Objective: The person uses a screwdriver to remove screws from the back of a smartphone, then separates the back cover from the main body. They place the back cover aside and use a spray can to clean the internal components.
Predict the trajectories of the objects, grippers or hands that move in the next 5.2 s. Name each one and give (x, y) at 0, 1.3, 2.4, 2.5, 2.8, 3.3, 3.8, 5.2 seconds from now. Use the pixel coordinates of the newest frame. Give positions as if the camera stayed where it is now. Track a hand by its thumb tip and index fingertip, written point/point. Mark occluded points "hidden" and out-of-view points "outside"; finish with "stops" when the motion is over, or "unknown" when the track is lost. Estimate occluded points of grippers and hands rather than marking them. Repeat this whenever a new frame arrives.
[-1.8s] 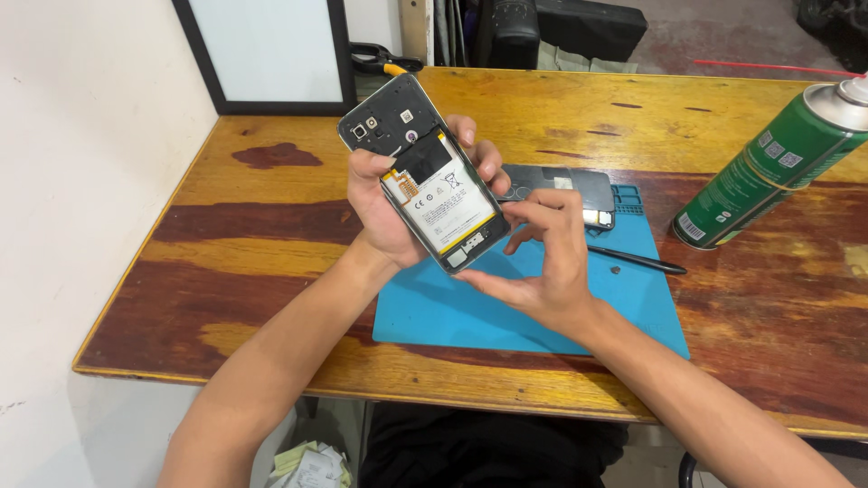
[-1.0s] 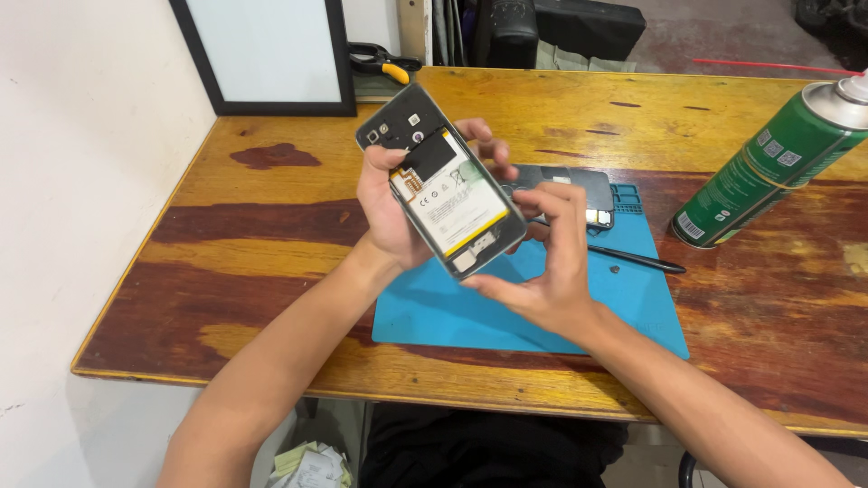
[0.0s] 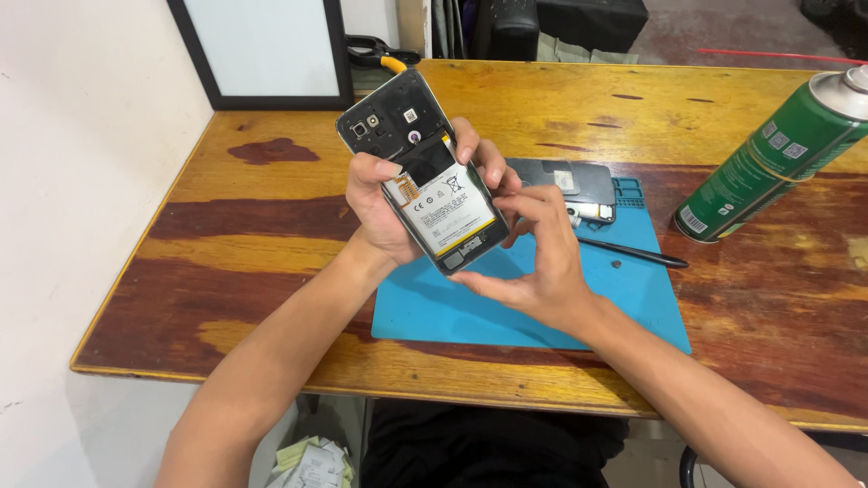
smartphone main body: (423, 174) (427, 180) (450, 187) (448, 190) (452, 189) (440, 167) (438, 183) (444, 183)
black phone back frame with pale green rim: (415, 157) (417, 163) (446, 169) (445, 173) (450, 172) (441, 153) (441, 169) (444, 169)
white phone battery with yellow edges: (443, 207) (445, 216) (463, 231) (461, 234) (464, 233) (443, 200) (435, 210) (445, 210)
silver precision screwdriver: hidden hidden hidden hidden hidden (533, 204) (540, 208) (475, 252)
left hand: (386, 161)/(451, 169) (375, 156)/(440, 174) (421, 210)/(500, 195) (419, 219)/(495, 204) (424, 211)/(492, 200) (425, 177)/(484, 162) (421, 173)/(477, 180) (432, 168)/(476, 178)
right hand: (458, 278)/(499, 198) (457, 292)/(500, 219) (455, 307)/(513, 243) (450, 314)/(511, 248) (452, 310)/(510, 243) (543, 170)/(552, 171) (547, 223)/(558, 209) (475, 267)/(487, 248)

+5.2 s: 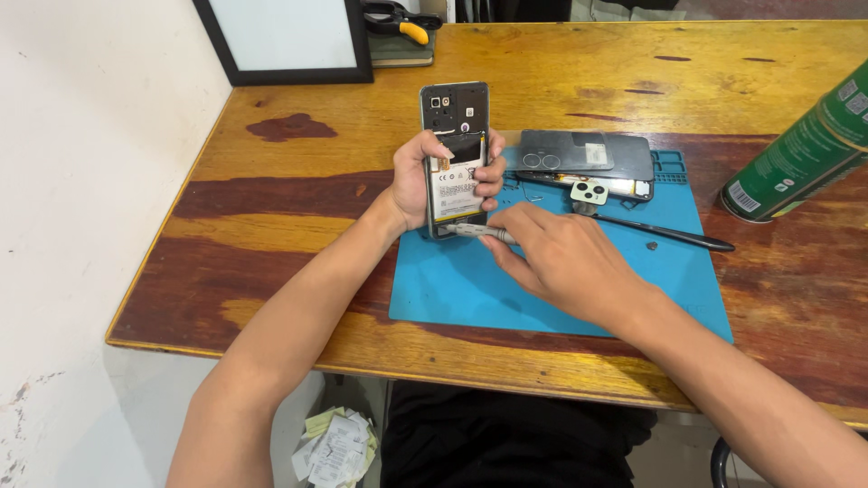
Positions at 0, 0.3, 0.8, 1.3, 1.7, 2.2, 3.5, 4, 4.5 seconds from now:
silver precision screwdriver: (488, 233) (483, 244) (483, 238) (487, 234) (496, 232) (512, 226) (472, 240) (468, 238) (478, 224)
left hand: (442, 145)/(490, 153) (447, 143)/(488, 152) (455, 152)/(492, 155) (449, 158)/(493, 157) (435, 153)/(495, 149) (436, 147)/(528, 136) (444, 144)/(513, 138) stops
right hand: (487, 249)/(500, 229) (476, 254)/(509, 246) (482, 262)/(486, 219) (471, 245)/(479, 188) (478, 236)/(494, 190) (492, 230)/(505, 193) (467, 250)/(465, 219) (468, 264)/(470, 222) (456, 260)/(461, 227)

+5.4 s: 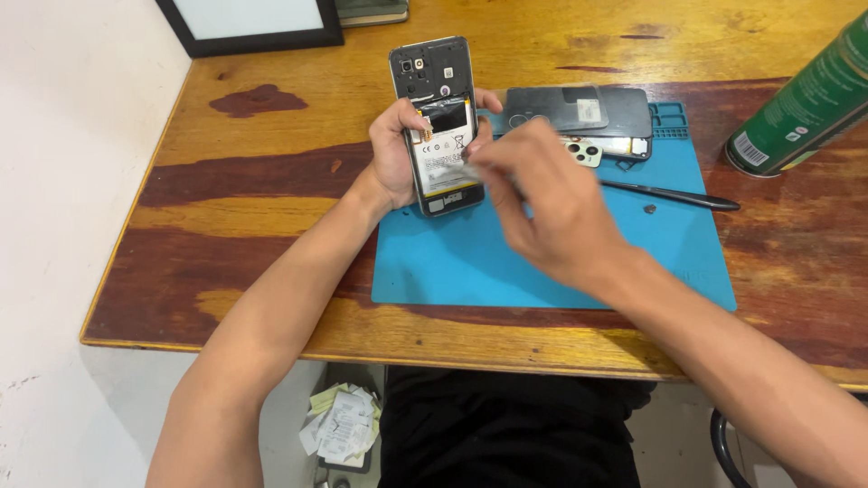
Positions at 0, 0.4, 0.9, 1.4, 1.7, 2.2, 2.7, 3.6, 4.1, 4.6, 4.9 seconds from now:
smartphone main body: (437, 127) (439, 126) (423, 119) (464, 111) (462, 127) (478, 147) (475, 153) (467, 135) (447, 111) (470, 135) (476, 147)
black phone back frame with pale green rim: (435, 113) (436, 111) (417, 110) (467, 104) (469, 119) (479, 137) (477, 141) (467, 122) (443, 95) (472, 117) (478, 128)
white phone battery with yellow edges: (443, 160) (446, 160) (432, 127) (466, 120) (459, 146) hidden hidden (471, 169) (455, 142) (467, 168) (471, 179)
silver precision screwdriver: (475, 171) (542, 216) (570, 274) stops
left hand: (420, 114)/(495, 107) (423, 117)/(497, 109) (391, 85)/(447, 66) (430, 74)/(481, 98) (438, 77)/(496, 103) (464, 89)/(502, 150) (463, 93)/(501, 141) (456, 89)/(480, 83) (432, 66)/(442, 56) (465, 94)/(478, 76) (475, 110)/(488, 81)
right hand: (482, 171)/(482, 153) (533, 119)/(533, 108) (526, 173)/(543, 147) (491, 157)/(495, 126) (475, 193)/(508, 94) (474, 203)/(465, 123) (469, 213)/(460, 146) (502, 206)/(509, 90) (509, 175)/(490, 137) (512, 165)/(509, 162) (514, 165)/(508, 158)

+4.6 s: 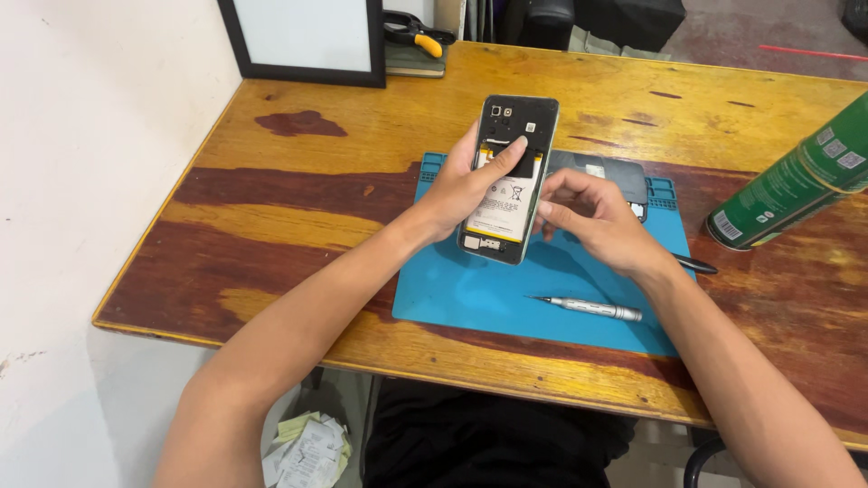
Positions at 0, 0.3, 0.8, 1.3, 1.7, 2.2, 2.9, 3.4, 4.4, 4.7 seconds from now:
smartphone main body: (509, 179) (513, 189) (523, 225) (522, 232) (527, 240) (512, 234) (520, 241) (519, 251) (521, 226) (521, 227)
black phone back frame with pale green rim: (513, 164) (517, 174) (531, 214) (530, 219) (533, 226) (520, 223) (528, 228) (528, 237) (526, 214) (529, 214)
white phone battery with yellow edges: (502, 206) (505, 216) (501, 248) (495, 254) (499, 263) hidden hidden (497, 272) (513, 249) (511, 252)
left hand: (516, 145)/(521, 132) (522, 158)/(530, 137) (536, 183)/(564, 173) (536, 192)/(557, 207) (533, 199)/(558, 207) (531, 181)/(551, 217) (537, 189)/(546, 223) (547, 213)/(557, 223) (499, 137)/(558, 142) (502, 135)/(557, 145)
right hand: (541, 209)/(537, 206) (544, 209)/(537, 203) (548, 227)/(554, 133) (548, 211)/(555, 159) (555, 217)/(555, 167) (559, 196)/(551, 168) (570, 188)/(551, 171) (582, 187)/(551, 176) (562, 173)/(554, 156) (565, 172)/(566, 159)

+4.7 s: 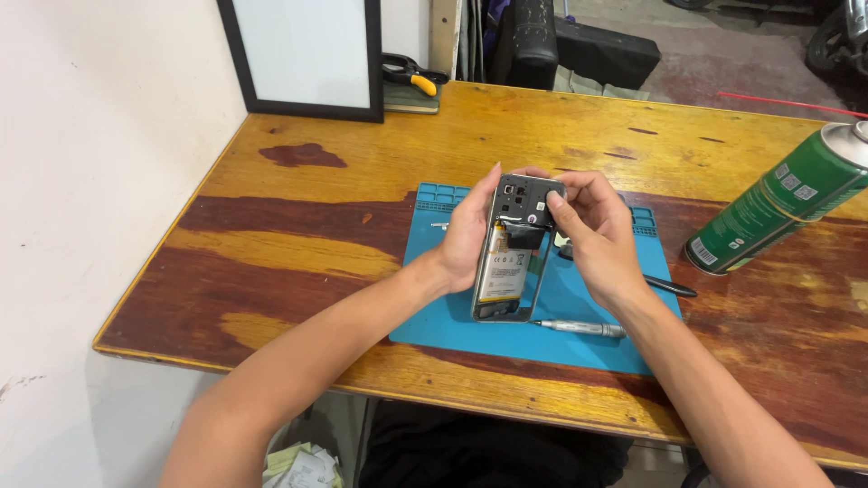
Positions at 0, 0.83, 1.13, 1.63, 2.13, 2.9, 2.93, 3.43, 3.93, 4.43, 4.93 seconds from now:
smartphone main body: (513, 249) (497, 228) (500, 235) (482, 240) (472, 234) stops
black phone back frame with pale green rim: (519, 237) (511, 222) (520, 193) (519, 200) (512, 201) (493, 209) (493, 209) (496, 204) (491, 206) (494, 214) (507, 215)
white phone battery with yellow edges: (503, 272) hidden hidden (502, 265) (518, 268) (533, 267) (532, 267) (627, 222) (593, 223) (653, 229) (653, 229)
left hand: (495, 165)/(544, 175) (493, 155)/(474, 165) (498, 164)/(480, 167) (463, 158)/(475, 169) (460, 153)/(496, 180) (478, 162)/(487, 178) (478, 162)/(486, 176) (440, 134)/(480, 181) (428, 134)/(490, 178) (445, 142)/(500, 167) (457, 148)/(513, 171)
right hand: (552, 199)/(553, 187) (524, 259)/(511, 237) (527, 237)/(529, 232) (531, 227)/(530, 221) (527, 232)/(532, 222) (484, 319)/(483, 243) (485, 319)/(482, 246) (560, 228)/(570, 184) (550, 246)/(579, 208) (527, 240)/(547, 189) (497, 273)/(541, 186)

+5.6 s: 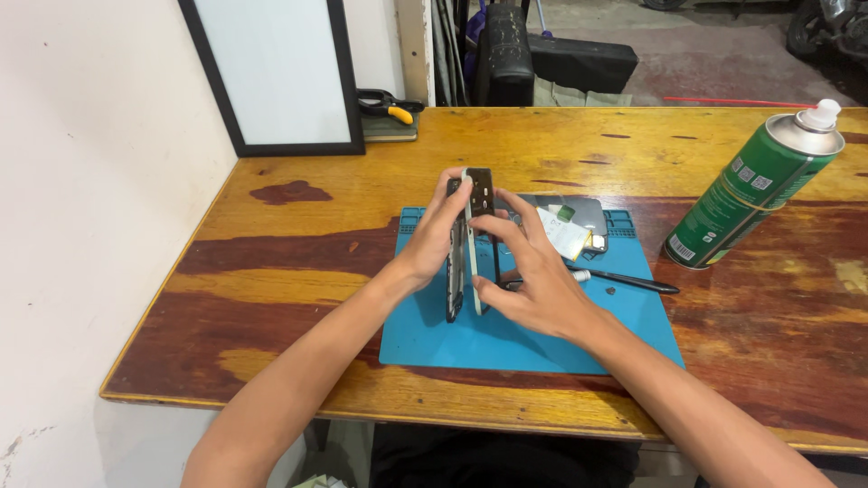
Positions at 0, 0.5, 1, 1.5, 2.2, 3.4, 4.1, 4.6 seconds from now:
black phone back frame with pale green rim: (483, 233) (487, 230) (488, 229) (497, 231) (535, 185) (546, 217) stops
left hand: (465, 183)/(483, 176) (454, 179)/(484, 161) (445, 185)/(487, 162) (465, 190)/(491, 159) (453, 180)/(481, 167) (452, 181)/(473, 185) (424, 161)/(485, 176) (421, 161)/(488, 172)
right hand: (476, 283)/(470, 220) (478, 283)/(465, 226) (480, 284)/(469, 224) (487, 282)/(480, 218) (522, 236)/(524, 196) (546, 244)/(573, 174) (512, 272)/(512, 249) (503, 306)/(503, 277)

